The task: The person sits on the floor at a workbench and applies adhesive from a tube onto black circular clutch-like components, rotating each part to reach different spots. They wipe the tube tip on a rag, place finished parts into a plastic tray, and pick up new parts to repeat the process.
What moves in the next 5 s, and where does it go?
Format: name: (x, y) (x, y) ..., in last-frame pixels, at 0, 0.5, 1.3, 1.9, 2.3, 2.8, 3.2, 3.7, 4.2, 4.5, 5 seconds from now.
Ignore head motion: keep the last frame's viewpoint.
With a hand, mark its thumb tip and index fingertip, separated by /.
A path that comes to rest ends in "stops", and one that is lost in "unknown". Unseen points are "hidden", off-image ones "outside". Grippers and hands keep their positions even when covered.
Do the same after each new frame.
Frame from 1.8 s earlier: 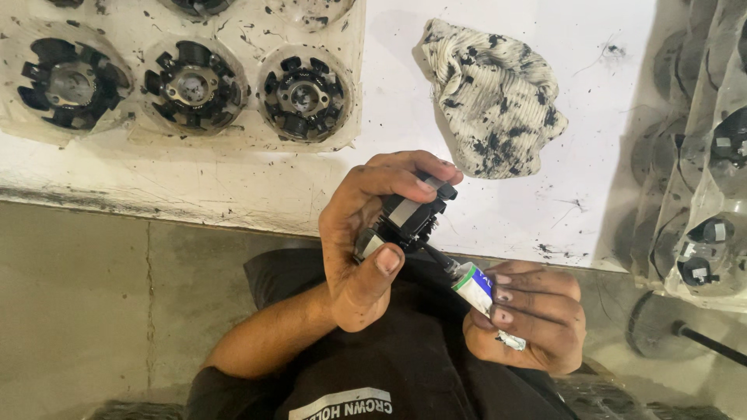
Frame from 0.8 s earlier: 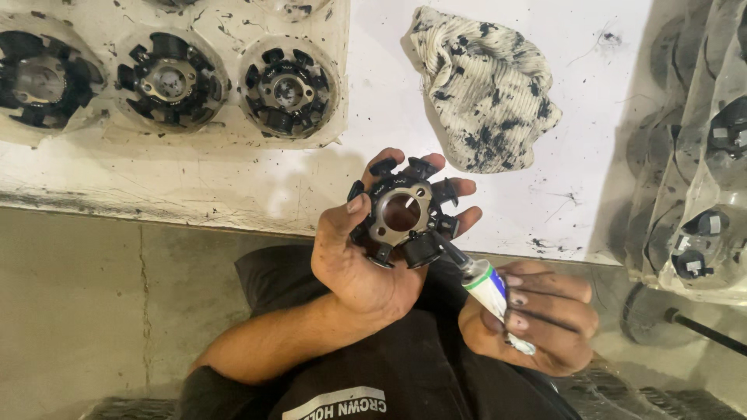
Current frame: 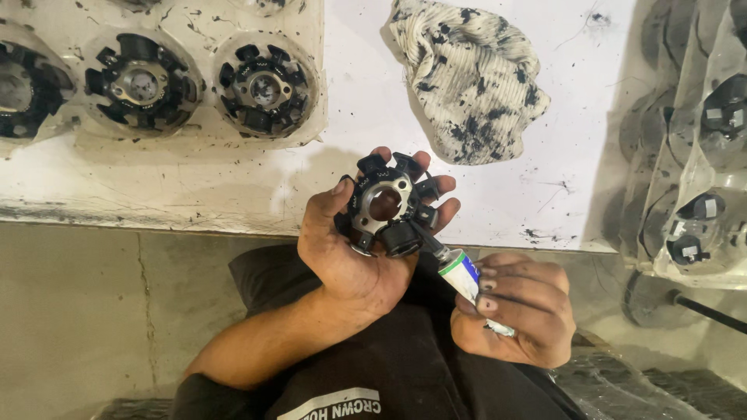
adhesive tube with black nozzle: (461, 275) (492, 274) (486, 224) (457, 205) (449, 233) (432, 275) (438, 272) (435, 271) (458, 269) (439, 261) (437, 263)
black circular stator with metal hub: (385, 203) (337, 128) outside stops
black circular stator with metal hub: (141, 85) (141, 85) (145, 82) (219, 214) (235, 139) (314, 236) (342, 231) (335, 220) (346, 205) (354, 203) (352, 200)
right hand: (454, 287)/(487, 296) (507, 295)/(535, 295) (503, 228)/(536, 233) (463, 217)/(492, 220) (451, 242)/(491, 248) (429, 300)/(474, 301) (433, 285)/(474, 300) (435, 287)/(475, 301) (454, 286)/(492, 288) (432, 278)/(476, 280) (434, 276)/(474, 278)

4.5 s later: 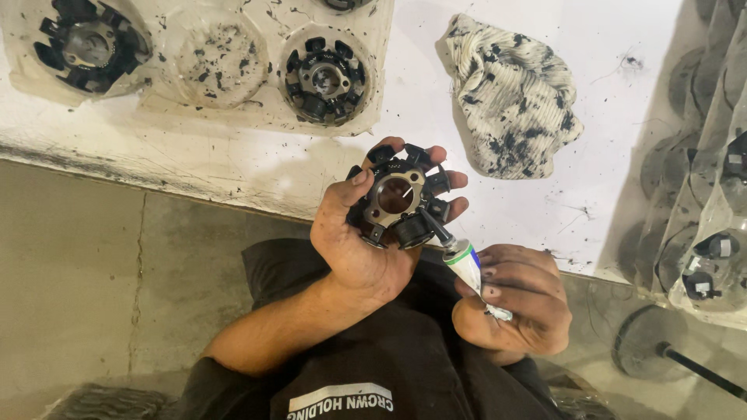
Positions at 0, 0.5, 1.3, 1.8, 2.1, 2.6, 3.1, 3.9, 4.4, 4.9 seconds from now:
adhesive tube with black nozzle: (465, 265) (462, 266) (466, 232) (420, 191) (434, 188) (455, 195) (477, 201) (479, 242) (458, 249) (460, 249)
black circular stator with metal hub: (396, 195) (393, 193) (212, 60) (220, 62) stops
black circular stator with metal hub: outside outside outside outside outside outside (293, 86) (373, 186) (379, 194) (384, 191)
left hand: (355, 178)/(400, 144) (351, 171)/(400, 143) (171, 10)/outside outside unknown
right hand: (455, 280)/(500, 286) (458, 278)/(497, 285) (471, 241)/(494, 243) (430, 211)/(443, 182) (464, 202)/(459, 182) (487, 202)/(482, 190) (496, 217)/(504, 196) (488, 252)/(518, 255) (466, 266)/(492, 268) (466, 255)/(496, 260)

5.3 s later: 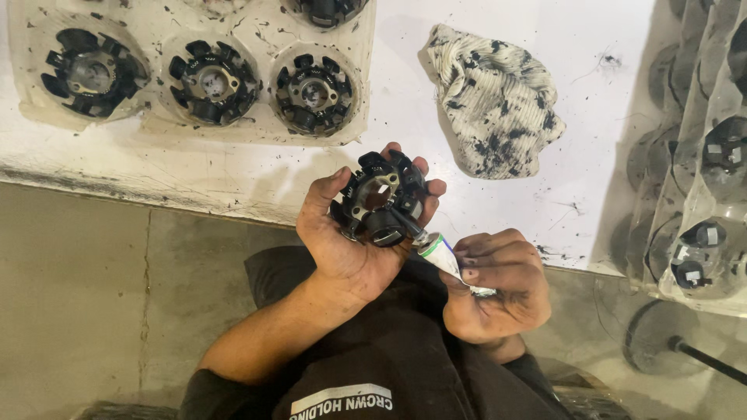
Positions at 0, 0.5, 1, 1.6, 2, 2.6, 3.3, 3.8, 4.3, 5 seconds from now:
adhesive tube with black nozzle: (440, 254) (492, 244) (457, 287) (447, 282) (446, 284) (441, 284) (455, 293) (449, 277) (481, 230) (477, 211)
black circular stator with metal hub: (377, 195) (355, 173) (362, 234) (371, 230) (370, 223) (358, 217) (349, 194) hidden hidden hidden
black circular stator with metal hub: (91, 75) (91, 75) (91, 75) (91, 75) (91, 75) (91, 75) (91, 75) (91, 75) (91, 75) (209, 171)
left hand: (338, 172)/(392, 152) (302, 153)/(351, 103) (384, 269)/(394, 197) (392, 265)/(405, 200) (390, 256)/(403, 190) (375, 242)/(386, 179) (309, 189)/(345, 149) unknown
right hand: (444, 263)/(472, 271) (514, 265)/(533, 250) (454, 304)/(483, 296) (460, 288)/(479, 294) (455, 293)/(475, 297) (453, 288)/(471, 296) (463, 300)/(489, 306) (450, 287)/(482, 289) (497, 241)/(510, 237) (492, 228)/(504, 218)

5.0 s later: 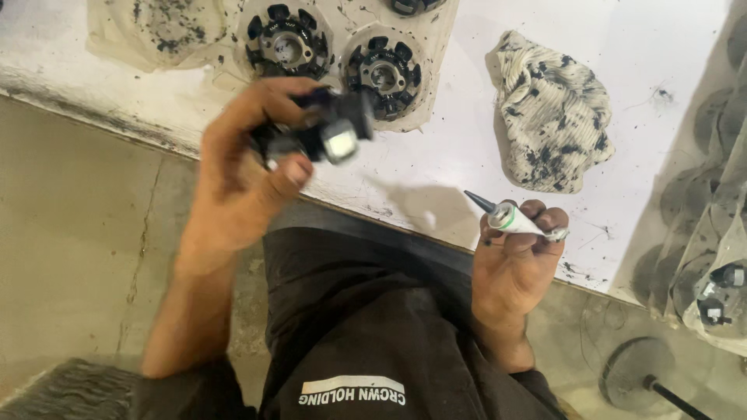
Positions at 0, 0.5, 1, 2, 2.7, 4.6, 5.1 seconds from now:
adhesive tube with black nozzle: (515, 219) (497, 269) (493, 281) (478, 280) (483, 293) (514, 280) (506, 239)
black circular stator with metal hub: (313, 128) (432, 184) (434, 195) (433, 201) (410, 199) (199, 65) (194, 6)
left hand: (308, 165)/(296, 125) (406, 202)/(431, 150) (378, 163)/(438, 158) (383, 169)/(446, 171) (380, 237)/(406, 176) (150, 115)/(180, 67) unknown
right hand: (529, 238)/(540, 230) (508, 291)/(526, 283) (485, 300)/(513, 310) (465, 294)/(496, 308) (491, 313)/(528, 321) (529, 296)/(566, 302) (523, 243)/(540, 244)

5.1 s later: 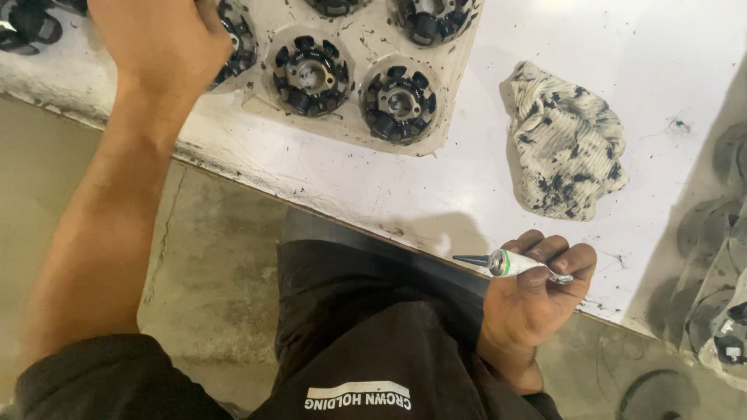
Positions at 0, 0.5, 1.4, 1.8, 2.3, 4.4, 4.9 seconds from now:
adhesive tube with black nozzle: (516, 264) (507, 239) (495, 303) (492, 302) (491, 304) (510, 248) (510, 234)
right hand: (533, 269)/(550, 270) (524, 244)/(538, 242) (484, 315)/(525, 336) (488, 328)/(528, 339) (487, 334)/(526, 342) (527, 255)/(535, 241) (530, 242)/(534, 231)

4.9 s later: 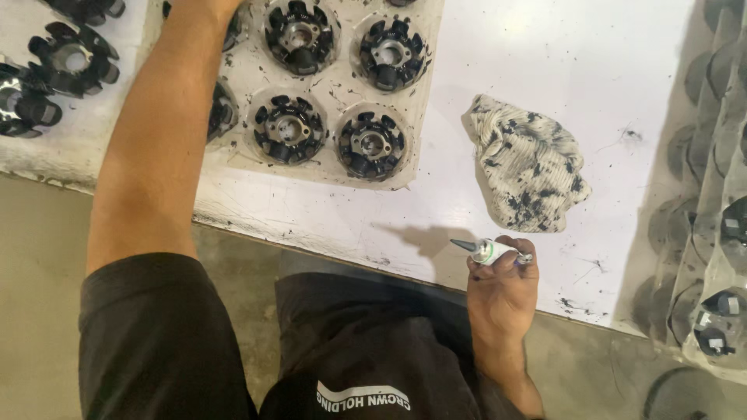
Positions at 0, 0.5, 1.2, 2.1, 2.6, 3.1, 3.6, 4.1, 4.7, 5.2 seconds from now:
adhesive tube with black nozzle: (494, 251) (517, 244) (487, 243) (513, 267) (483, 291) (466, 300) (464, 300) (509, 291) (468, 312) (470, 313)
black circular stator with metal hub: hidden hidden (395, 160) (392, 222) (399, 231) (406, 237) (407, 237) (405, 223) (413, 255) (413, 245)
right hand: (513, 256)/(516, 245) (541, 255)/(533, 239) (505, 252)/(499, 236) (534, 269)/(546, 272) (480, 293)/(521, 304) (453, 325)/(487, 327) (462, 306)/(492, 326) (522, 309)/(532, 291) (478, 322)/(497, 322) (474, 322)/(497, 327)

